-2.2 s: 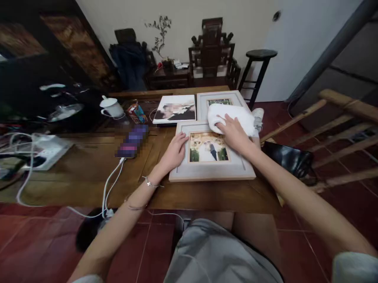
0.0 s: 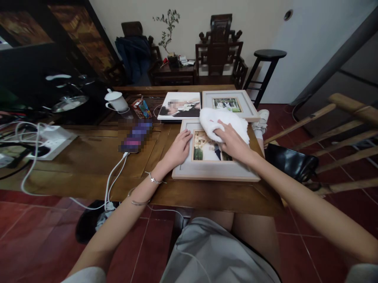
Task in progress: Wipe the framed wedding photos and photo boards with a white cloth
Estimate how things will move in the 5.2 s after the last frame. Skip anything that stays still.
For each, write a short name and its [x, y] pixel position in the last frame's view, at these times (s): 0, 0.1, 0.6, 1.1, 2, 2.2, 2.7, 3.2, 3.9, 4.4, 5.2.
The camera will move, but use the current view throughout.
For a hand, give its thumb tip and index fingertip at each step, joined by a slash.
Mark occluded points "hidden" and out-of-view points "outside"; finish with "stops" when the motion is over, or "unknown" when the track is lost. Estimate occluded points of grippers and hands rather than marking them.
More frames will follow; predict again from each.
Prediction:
white fluffy cloth: [224, 125] [223, 121] [225, 161] [210, 139] [213, 117] [237, 117] [266, 153] [249, 127] [263, 164] [206, 158] [235, 117]
left hand: [188, 143]/[194, 136] [188, 142]/[194, 136] [189, 143]/[194, 136] [188, 134]/[191, 127] [184, 148]/[194, 137] [184, 148]/[193, 137] [184, 148]/[194, 137] [184, 148]/[195, 137] [184, 148]/[194, 137] [188, 136]/[194, 135] [191, 144]/[194, 136]
right hand: [226, 141]/[209, 132] [224, 135]/[207, 130] [219, 181]/[200, 179] [195, 152]/[191, 152] [206, 127]/[201, 129] [230, 124]/[225, 128] [265, 167]/[248, 172] [248, 137]/[234, 138] [254, 179]/[241, 180] [190, 175]/[189, 177] [231, 130]/[223, 131]

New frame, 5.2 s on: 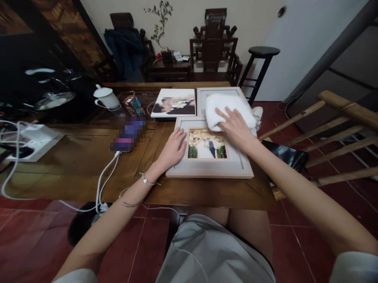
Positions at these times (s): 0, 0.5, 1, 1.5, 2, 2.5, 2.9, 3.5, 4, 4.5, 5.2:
white fluffy cloth: [230, 114] [237, 158] [230, 133] [233, 138] [231, 148] [228, 122] [235, 165] [225, 120] [228, 163] [217, 118] [215, 160]
right hand: [226, 126]/[218, 128] [234, 176]/[215, 175] [228, 147]/[211, 143] [225, 153]/[215, 151] [228, 163]/[211, 160] [223, 135]/[212, 134] [236, 185]/[215, 184] [220, 135]/[210, 133] [221, 184]/[206, 182] [212, 132]/[202, 133] [210, 180]/[196, 179]

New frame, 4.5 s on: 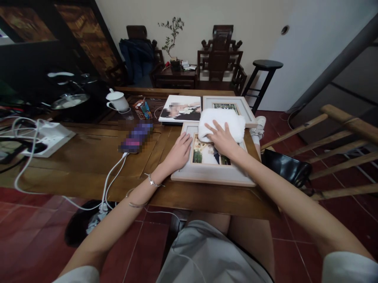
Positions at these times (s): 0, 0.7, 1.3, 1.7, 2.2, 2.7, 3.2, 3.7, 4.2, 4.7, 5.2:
white fluffy cloth: [221, 126] [219, 166] [209, 123] [235, 124] [261, 148] [252, 134] [263, 161] [262, 166] [259, 173] [220, 166] [237, 170]
left hand: [190, 147]/[194, 139] [188, 146]/[193, 139] [190, 144]/[190, 132] [188, 146]/[193, 139] stops
right hand: [216, 139]/[206, 139] [214, 186]/[199, 184] [197, 136]/[193, 136] [226, 132]/[220, 135] [259, 162]/[243, 165] [252, 145]/[236, 142] [263, 179]/[246, 178] [253, 181]/[238, 178] [243, 187]/[233, 182] [205, 180]/[198, 181] [220, 184]/[212, 181]

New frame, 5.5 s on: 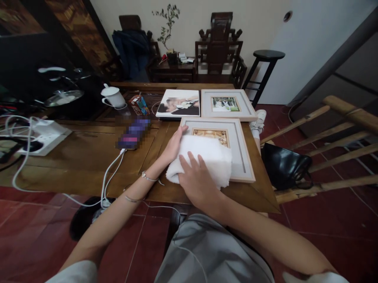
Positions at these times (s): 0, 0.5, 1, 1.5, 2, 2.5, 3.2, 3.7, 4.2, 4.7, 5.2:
white fluffy cloth: [200, 160] [207, 123] [201, 115] [243, 118] [257, 148] [239, 118] [239, 170] [232, 118] [239, 165] [230, 122] [233, 162]
left hand: [178, 126]/[189, 127] [186, 133]/[187, 124] [183, 146]/[198, 141] [181, 145]/[195, 135] [182, 145]/[193, 136] [184, 143]/[191, 133] stops
right hand: [179, 177]/[179, 176] [197, 132]/[190, 131] [191, 126]/[188, 127] [236, 125]/[228, 127] [258, 164]/[239, 165] [235, 129]/[225, 126] [237, 186]/[225, 188] [230, 130]/[219, 129] [234, 183]/[219, 180] [227, 137]/[212, 132] [230, 180]/[212, 180]

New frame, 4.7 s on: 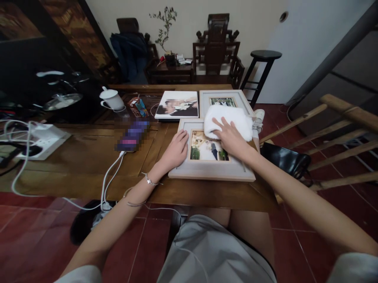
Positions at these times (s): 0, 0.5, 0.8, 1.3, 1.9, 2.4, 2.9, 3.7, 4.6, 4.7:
white fluffy cloth: [228, 123] [232, 162] [224, 156] [220, 127] [212, 153] [205, 122] [206, 145] [211, 124] [237, 116] [246, 119]
left hand: [186, 144]/[190, 135] [187, 144]/[190, 135] [186, 143]/[190, 135] [186, 143]/[191, 135] [188, 139]/[190, 133] [190, 139]/[186, 122] [185, 136]/[187, 124] [190, 142]/[190, 133] [186, 143]/[191, 135] [186, 143]/[191, 135]
right hand: [226, 137]/[210, 132] [230, 180]/[212, 180] [220, 175]/[202, 170] [214, 141]/[202, 140] [205, 170]/[195, 169] [193, 135]/[185, 129] [195, 164]/[190, 163] [209, 136]/[197, 138] [231, 127]/[222, 130] [237, 129]/[229, 131]

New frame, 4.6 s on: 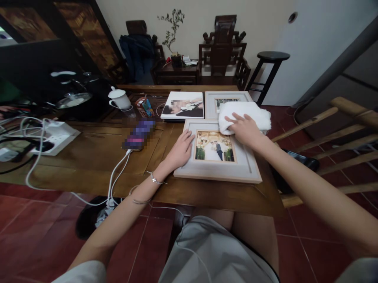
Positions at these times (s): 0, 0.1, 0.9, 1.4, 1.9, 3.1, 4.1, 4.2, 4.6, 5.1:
white fluffy cloth: [244, 118] [253, 121] [258, 135] [266, 154] [264, 165] [232, 125] [236, 124] [236, 121] [241, 153] [233, 134]
right hand: [237, 128]/[227, 131] [244, 131]/[235, 133] [255, 148]/[239, 147] [265, 173]/[249, 172] [255, 183]/[240, 179] [231, 137]/[218, 139] [233, 138]/[219, 132] [231, 134]/[218, 129] [236, 170]/[222, 169] [229, 149]/[214, 144]

